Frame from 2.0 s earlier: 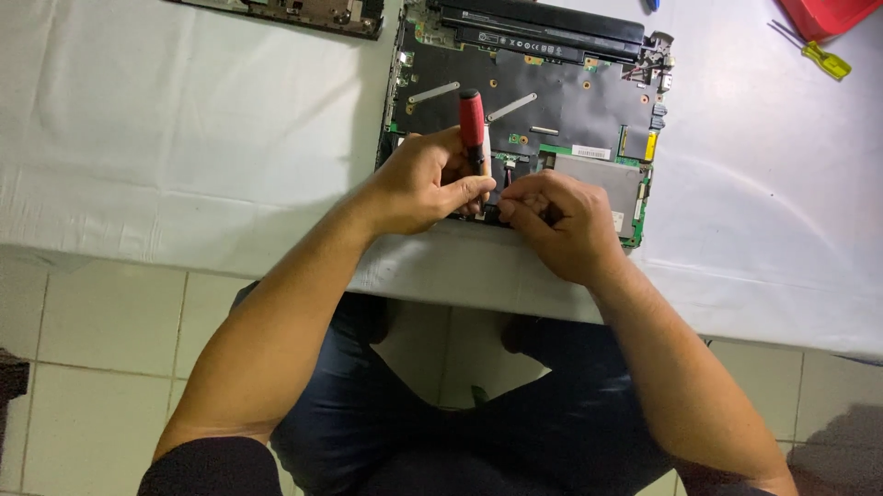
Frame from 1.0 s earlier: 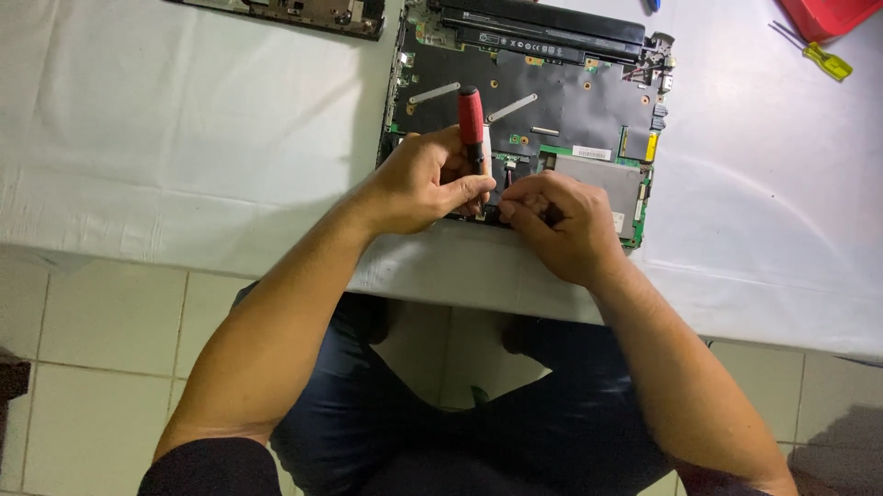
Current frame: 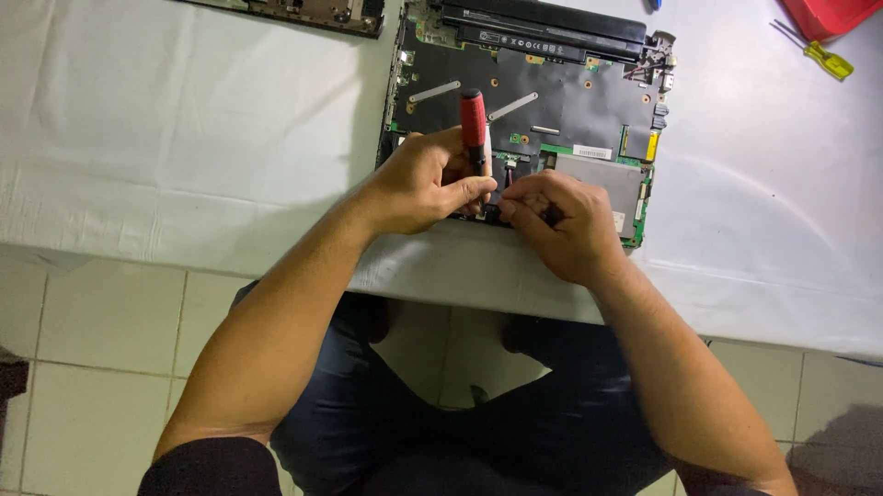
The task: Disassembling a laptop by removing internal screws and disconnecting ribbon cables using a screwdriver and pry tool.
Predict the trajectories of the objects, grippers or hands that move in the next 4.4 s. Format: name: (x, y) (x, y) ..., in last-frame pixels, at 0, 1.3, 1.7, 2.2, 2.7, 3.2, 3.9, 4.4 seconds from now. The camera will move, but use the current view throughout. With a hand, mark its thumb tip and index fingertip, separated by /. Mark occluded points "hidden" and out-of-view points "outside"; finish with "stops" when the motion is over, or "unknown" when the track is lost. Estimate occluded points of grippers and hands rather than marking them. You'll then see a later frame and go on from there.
right hand: (507, 200)/(504, 190) (505, 200)/(501, 193) (496, 201)/(494, 191) (482, 210)/(486, 188) (491, 201)/(497, 195) stops

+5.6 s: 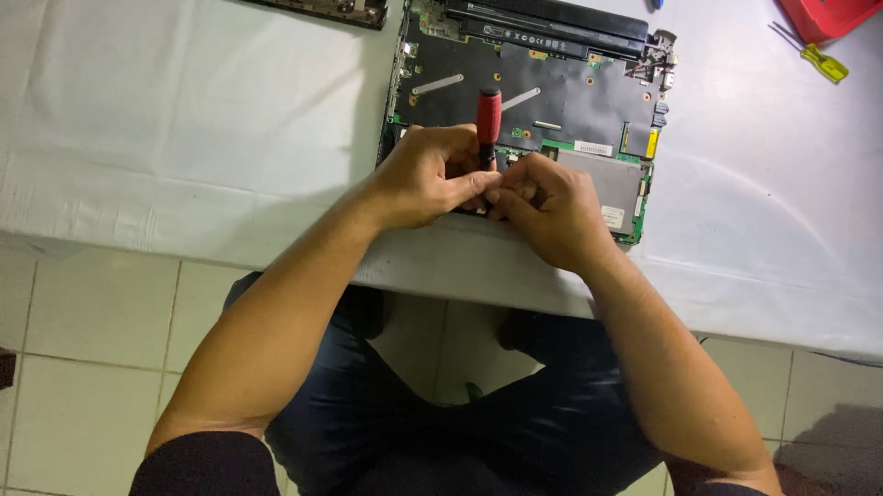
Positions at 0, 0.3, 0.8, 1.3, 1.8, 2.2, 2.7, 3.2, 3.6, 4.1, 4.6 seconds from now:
red and black screwdriver: (487, 145) (490, 141) (490, 146) (490, 135) (493, 147) (510, 139) (522, 148) (526, 147) (516, 155) (516, 138) (509, 154)
left hand: (500, 174)/(491, 173) (501, 173)/(486, 173) (502, 174)/(488, 170) (501, 171)/(488, 163) (503, 176)/(484, 172) (508, 174)/(491, 174) (509, 183)/(501, 167) (506, 188)/(504, 166) (512, 188)/(516, 168) (503, 173)/(514, 164) (499, 181)/(504, 172)

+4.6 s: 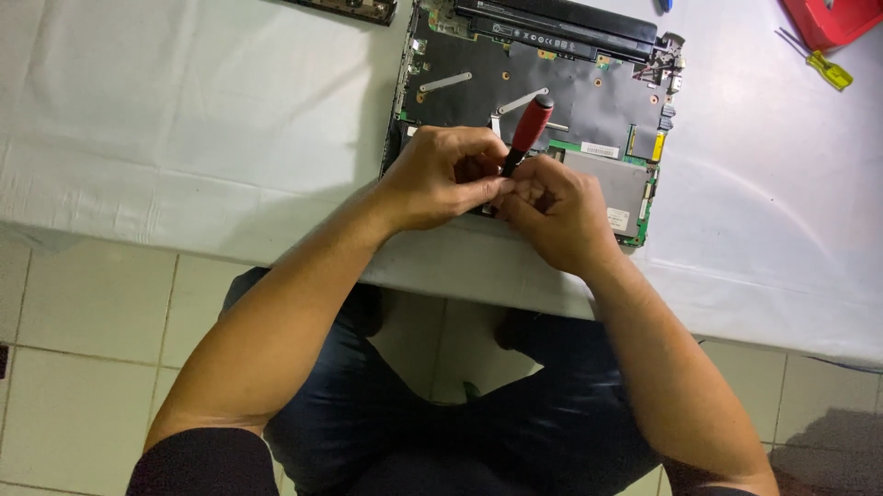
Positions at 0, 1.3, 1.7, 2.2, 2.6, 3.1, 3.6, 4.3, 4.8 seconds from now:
red and black screwdriver: (517, 153) (511, 148) (529, 147) (527, 159) (533, 150) (550, 173) (574, 161) (547, 175) (553, 172)
left hand: (507, 180)/(512, 171) (510, 177)/(503, 177) (516, 180)/(514, 171) (515, 188)/(513, 181) (518, 179)/(515, 173) (516, 186)/(516, 182) (516, 180)/(516, 182) (490, 174)/(495, 150) (587, 27)/(576, 28)
right hand: (506, 194)/(512, 180) (504, 194)/(507, 177) (510, 195)/(514, 181) (510, 196)/(514, 185) (517, 194)/(520, 181) (509, 201)/(507, 185) (537, 184)/(534, 179) (508, 189)/(513, 189) (520, 180)/(525, 182)

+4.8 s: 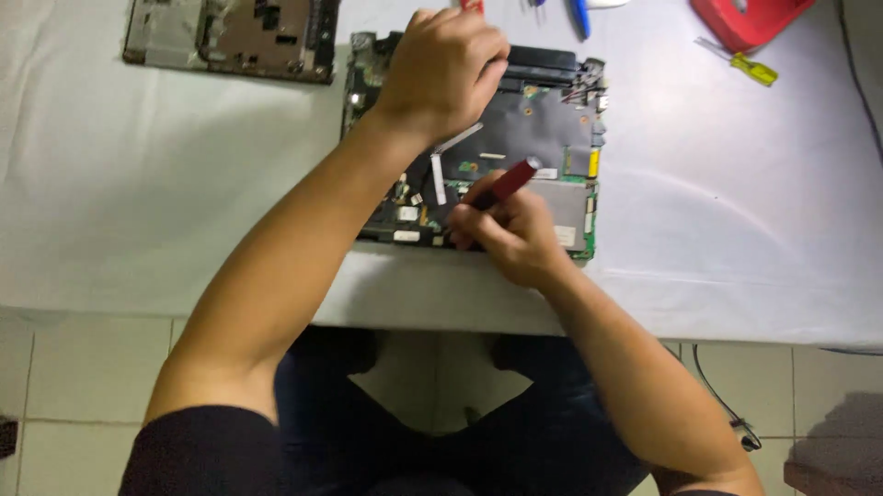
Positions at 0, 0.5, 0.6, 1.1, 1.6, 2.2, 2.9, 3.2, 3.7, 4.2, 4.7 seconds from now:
red and black screwdriver: (488, 198) (474, 207) (473, 201) (483, 191) (484, 200) (509, 186) (484, 208) (502, 198) (495, 202) (483, 210) (486, 205)
blue toothbrush: (581, 11) (581, 11) (581, 11) (581, 11) (491, 70) (328, 176) (356, 191) (362, 183) (360, 195) (357, 197) (374, 193)
left hand: (501, 64)/(491, 66) outside outside outside unknown
right hand: (458, 209)/(465, 211) (451, 221)/(450, 222) (453, 219)/(453, 214) (458, 203)/(462, 207) (459, 217)/(457, 214) (475, 202)/(476, 203) (456, 219)/(457, 221) (471, 209)/(475, 205) (466, 218)/(465, 216) (456, 216)/(461, 218) (454, 214)/(456, 219)

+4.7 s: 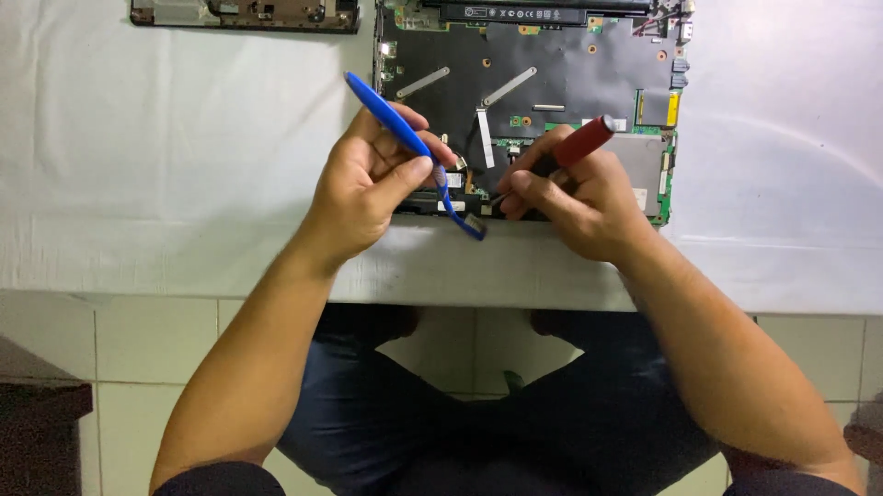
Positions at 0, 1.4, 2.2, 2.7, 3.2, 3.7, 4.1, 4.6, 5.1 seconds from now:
red and black screwdriver: (550, 163) (553, 162) (544, 169) (550, 164) (566, 150) (570, 146) (543, 170) (553, 160) (569, 148)
blue toothbrush: (426, 156) (420, 149) (423, 152) (420, 151) (415, 146) (399, 130) (419, 148) (419, 151) (408, 136)
left hand: (426, 160)/(423, 126) (416, 151)/(408, 122) (418, 153)/(411, 126) (414, 153)/(409, 123) (407, 145)/(399, 116) (396, 134)/(385, 110) (414, 150)/(408, 122) (414, 153)/(410, 127) (403, 140)/(392, 113)
right hand: (513, 175)/(514, 181) (516, 173)/(517, 177) (508, 178)/(513, 180) (513, 175)/(513, 176) (533, 160)/(540, 161) (533, 166)/(540, 166) (510, 179)/(513, 180) (521, 170)/(518, 174) (528, 164)/(537, 168)

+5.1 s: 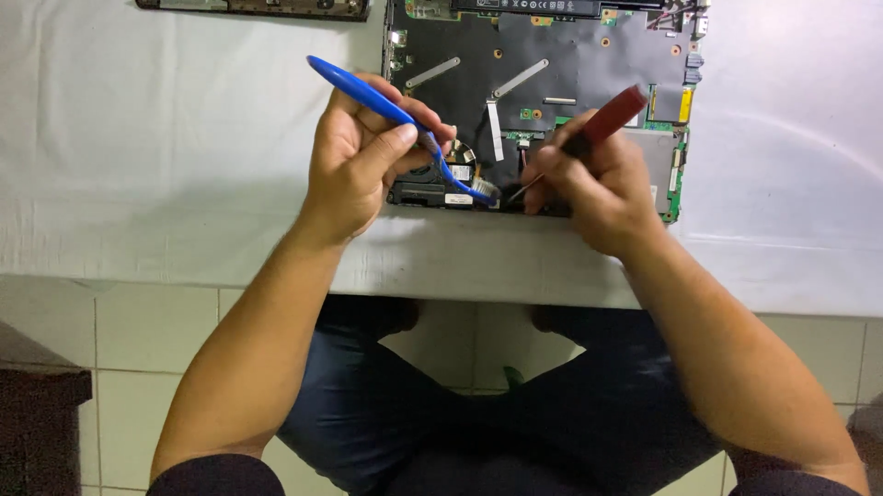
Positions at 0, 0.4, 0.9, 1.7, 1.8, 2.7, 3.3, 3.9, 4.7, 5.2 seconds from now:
red and black screwdriver: (578, 143) (558, 157) (579, 142) (561, 154) (558, 157) (567, 152) (552, 163) stops
left hand: (411, 132)/(401, 104) (421, 143)/(417, 115) (413, 138)/(405, 108) (415, 141)/(408, 112) (417, 141)/(410, 112) (408, 124)/(396, 101) (407, 121)/(394, 101) (400, 117)/(384, 96) (407, 130)/(394, 104) (410, 125)/(396, 102)
right hand: (536, 159)/(545, 163) (523, 166)/(521, 171) (543, 151)/(553, 151) (525, 165)/(527, 170) (522, 168)/(524, 170) (533, 160)/(538, 157) (518, 170)/(522, 173) (515, 173)/(522, 175) (524, 173)/(529, 174) (515, 174)/(521, 174)

